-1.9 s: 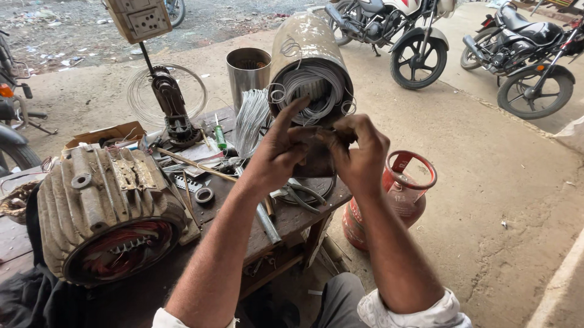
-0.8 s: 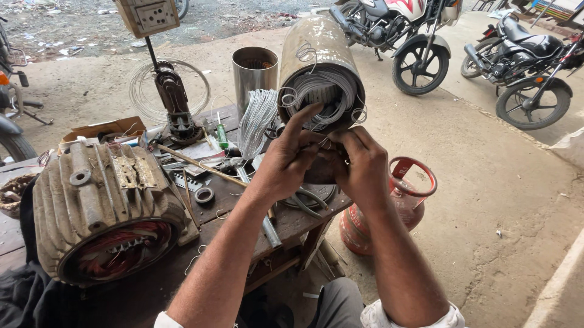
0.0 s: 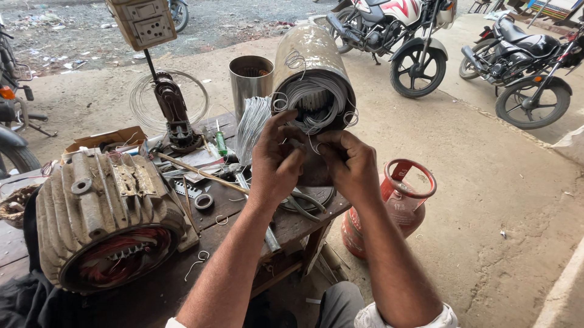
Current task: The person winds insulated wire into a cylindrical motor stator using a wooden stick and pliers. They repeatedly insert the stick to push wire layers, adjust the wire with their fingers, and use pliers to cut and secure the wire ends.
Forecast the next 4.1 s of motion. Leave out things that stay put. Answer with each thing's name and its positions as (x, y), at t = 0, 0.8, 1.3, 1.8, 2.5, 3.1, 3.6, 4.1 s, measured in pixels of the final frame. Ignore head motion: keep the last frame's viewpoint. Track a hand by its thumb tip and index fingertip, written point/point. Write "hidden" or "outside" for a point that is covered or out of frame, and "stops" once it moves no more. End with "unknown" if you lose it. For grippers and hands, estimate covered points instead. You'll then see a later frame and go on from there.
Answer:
dark metal swivel stand: (315, 169) (315, 169) (315, 169) (315, 169) (316, 172) (326, 161) (313, 151) (319, 146)
left hand: (299, 153)/(295, 112) (302, 158)/(294, 111) (307, 158)/(304, 114) (314, 158)/(309, 114) (326, 163)/(326, 116) (343, 173)/(341, 134) (363, 214)/(355, 204) (371, 214)/(357, 206)
right hand: (321, 146)/(320, 138) (338, 115)/(357, 104) (349, 113)/(353, 100) (356, 107)/(363, 88) (343, 123)/(365, 99) (367, 113)/(369, 106) (359, 132)/(356, 133) (366, 134)/(370, 126)

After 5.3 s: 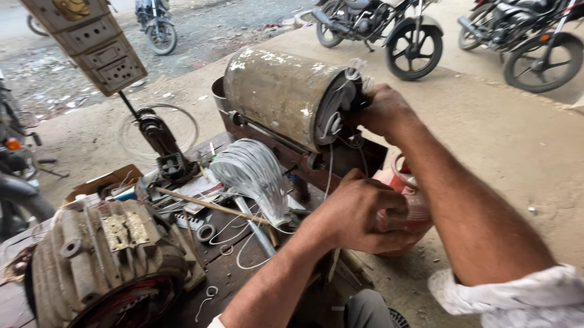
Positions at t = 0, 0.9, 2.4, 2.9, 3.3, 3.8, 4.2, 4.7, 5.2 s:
dark metal swivel stand: (306, 164) (310, 158) hidden (294, 150) (282, 187) (310, 182) (276, 216) (288, 203) (288, 203)
bundle of silver wire coils: (250, 175) (253, 177) hidden (300, 188) (346, 164) (361, 152) (355, 155) stops
left hand: (407, 244)/(396, 223) (390, 225)/(396, 202) unknown
right hand: (344, 119)/(349, 114) (433, 228)/(430, 230) outside unknown

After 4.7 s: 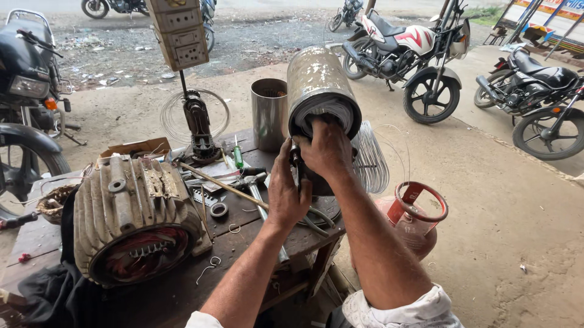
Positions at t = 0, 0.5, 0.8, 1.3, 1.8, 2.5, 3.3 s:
cylindrical motor stator with wire windings: (320, 96) (320, 97) (317, 97) (318, 95) (318, 97) (316, 93) (308, 93)
dark metal swivel stand: (312, 178) (312, 176) (310, 165) stops
left hand: (301, 182)/(284, 141) (300, 181)/(286, 140) (303, 181)/(279, 130) (311, 116)/(283, 92) (303, 128)/(279, 90) (295, 122)/(276, 88) (287, 124)/(263, 89)
right hand: (294, 135)/(312, 125) (303, 140)/(309, 128) (305, 153)/(310, 131) (309, 153)/(321, 126) (307, 164)/(307, 144) (309, 140)/(308, 144) (294, 141)/(293, 142)

